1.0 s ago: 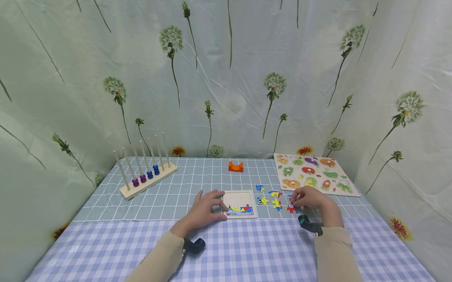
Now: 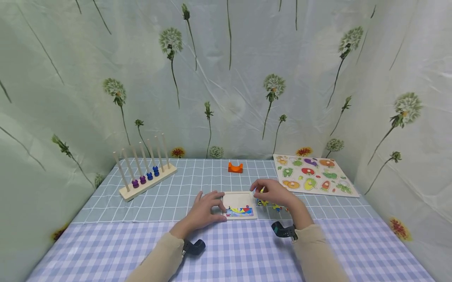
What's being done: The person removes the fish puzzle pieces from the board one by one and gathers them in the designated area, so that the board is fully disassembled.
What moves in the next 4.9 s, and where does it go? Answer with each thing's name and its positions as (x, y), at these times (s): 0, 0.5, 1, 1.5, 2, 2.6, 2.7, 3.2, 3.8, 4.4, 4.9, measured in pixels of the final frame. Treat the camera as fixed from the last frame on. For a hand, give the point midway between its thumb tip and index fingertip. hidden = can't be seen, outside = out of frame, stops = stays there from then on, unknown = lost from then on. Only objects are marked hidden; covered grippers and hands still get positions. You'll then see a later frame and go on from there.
blue corner jigsaw piece with pink spot: (230, 211) (230, 211) (230, 211) (229, 211) (230, 210) (230, 211) (230, 210) (249, 206) (267, 214) (266, 223) (266, 222)
right hand: (252, 195) (234, 205) (228, 213) (228, 212) (229, 212) (230, 210) (231, 209) (248, 205) (265, 211) (263, 219) (263, 223)

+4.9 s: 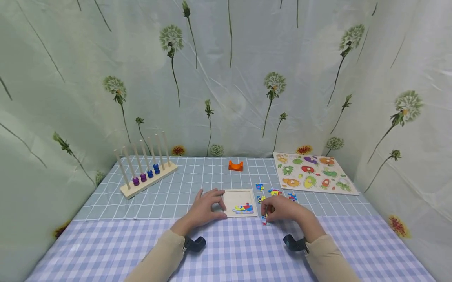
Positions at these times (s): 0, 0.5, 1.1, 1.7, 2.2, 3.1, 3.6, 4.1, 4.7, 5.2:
yellow and blue edge jigsaw piece: (239, 209) (239, 209) (239, 209) (238, 208) (239, 208) (249, 206) (271, 205) (278, 217) stops
right hand: (263, 220) (250, 209) (238, 212) (238, 212) (237, 211) (251, 206) (268, 206) (278, 215) (280, 217) (260, 207)

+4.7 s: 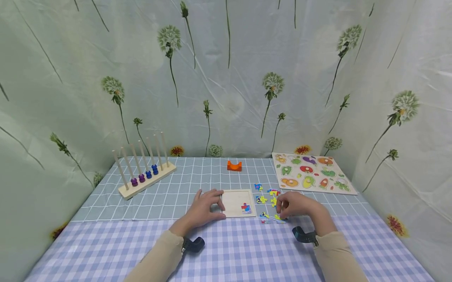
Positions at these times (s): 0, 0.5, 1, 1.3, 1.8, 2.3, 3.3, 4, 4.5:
red and blue corner jigsaw piece: (246, 208) (246, 208) (246, 208) (246, 207) (247, 207) (247, 207) (261, 205) (284, 209) hidden
right hand: (278, 216) (258, 207) (244, 209) (244, 212) (244, 211) (245, 207) (259, 202) (281, 207) unknown

